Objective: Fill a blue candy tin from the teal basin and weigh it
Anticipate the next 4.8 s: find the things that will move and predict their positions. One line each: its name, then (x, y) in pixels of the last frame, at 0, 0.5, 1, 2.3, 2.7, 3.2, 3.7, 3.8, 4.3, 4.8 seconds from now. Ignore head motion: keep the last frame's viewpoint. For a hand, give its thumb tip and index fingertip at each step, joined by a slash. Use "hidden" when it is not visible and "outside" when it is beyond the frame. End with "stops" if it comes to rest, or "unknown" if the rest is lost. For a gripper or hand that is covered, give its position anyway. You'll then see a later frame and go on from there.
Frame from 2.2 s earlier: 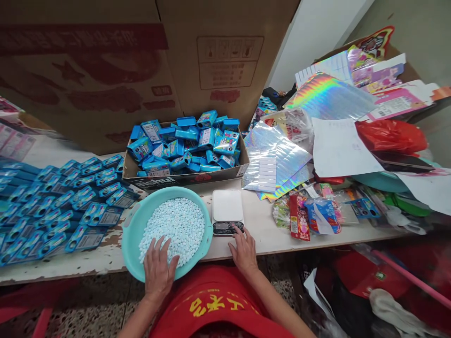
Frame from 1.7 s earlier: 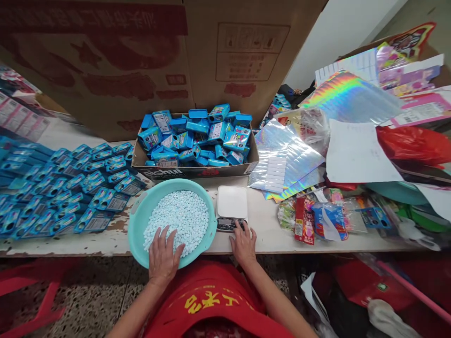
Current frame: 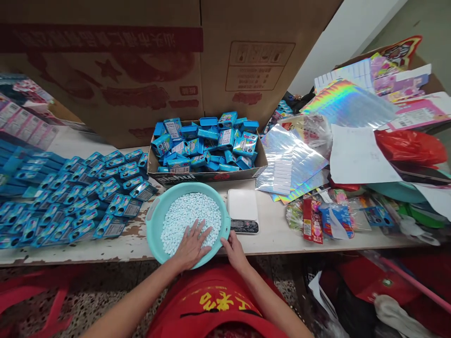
blue candy tin: hidden hidden hidden (247, 170) (232, 210) (283, 252) (280, 243) (279, 243) (227, 228) (202, 229)
left hand: (207, 245)/(211, 228) (208, 213)/(208, 207) (202, 213)/(201, 212) (184, 209)/(186, 209) (184, 210)/(185, 212) (184, 213)/(184, 212) (185, 211)/(187, 211) (186, 211)/(188, 210) (187, 205)/(189, 209) (183, 203)/(184, 209)
right hand: (222, 238)/(222, 234) (221, 240)/(221, 232) (222, 238)/(219, 235) (240, 174)/(245, 158) (237, 205)/(229, 203) (283, 260)/(286, 251) (277, 241)/(283, 237) (277, 242)/(285, 239) (221, 231)/(228, 222) (198, 233)/(199, 224)

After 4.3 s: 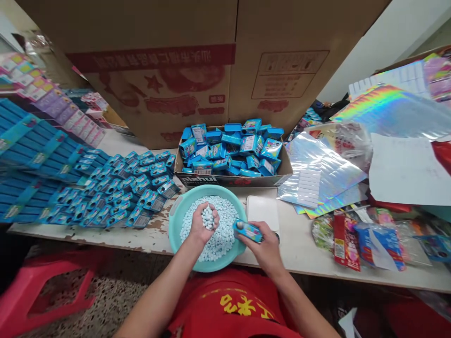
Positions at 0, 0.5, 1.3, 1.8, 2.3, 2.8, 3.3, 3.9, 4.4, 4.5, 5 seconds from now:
blue candy tin: (249, 232) (224, 229) (223, 228) (223, 227) (222, 227) (224, 236) (234, 231) (220, 232) (217, 224) (217, 223) (223, 226)
handful of pale blue candies: hidden hidden hidden hidden hidden hidden hidden (204, 221) (210, 212) stops
left hand: (210, 204)/(212, 207) (208, 201)/(208, 207) (209, 200)/(208, 207) (209, 197)/(210, 203) (212, 199)/(214, 204) (212, 202)/(214, 205) (225, 222)/(222, 223) (201, 204)/(202, 209) (210, 198)/(208, 204) (212, 197)/(208, 202) (212, 195)/(210, 200)
right hand: (243, 234)/(249, 226) (218, 233)/(220, 224) (216, 231)/(219, 221) (217, 230)/(219, 220) (218, 230)/(219, 221) (221, 239)/(222, 228) (230, 234)/(234, 224) (216, 234)/(217, 225) (212, 231)/(217, 217) (213, 230)/(219, 216) (221, 228)/(222, 219)

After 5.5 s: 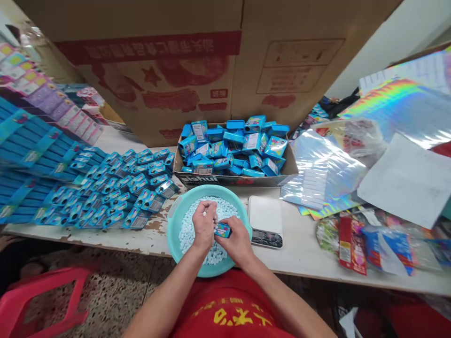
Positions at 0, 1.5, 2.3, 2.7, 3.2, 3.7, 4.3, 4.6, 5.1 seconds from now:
blue candy tin: (222, 230) (224, 236) (240, 231) (273, 210) stops
white paper sheet: (407, 179) (407, 179) (407, 179) (407, 179) (407, 179) (415, 180) (369, 153) (312, 165) (316, 166)
left hand: (214, 202)/(212, 208) (209, 204)/(205, 208) (209, 226)/(209, 222) (223, 175)/(223, 167) (231, 163)/(227, 157) (230, 162)/(225, 158) (230, 164)/(226, 158) (229, 167)/(226, 158) (228, 161)/(221, 153)
right hand: (217, 236)/(217, 226) (223, 240)/(224, 230) (240, 234)/(244, 222) (271, 209)/(276, 205) (374, 203)/(388, 206) (434, 198)/(433, 203) (411, 168)/(400, 171) (334, 164)/(338, 163) (335, 188)/(341, 180)

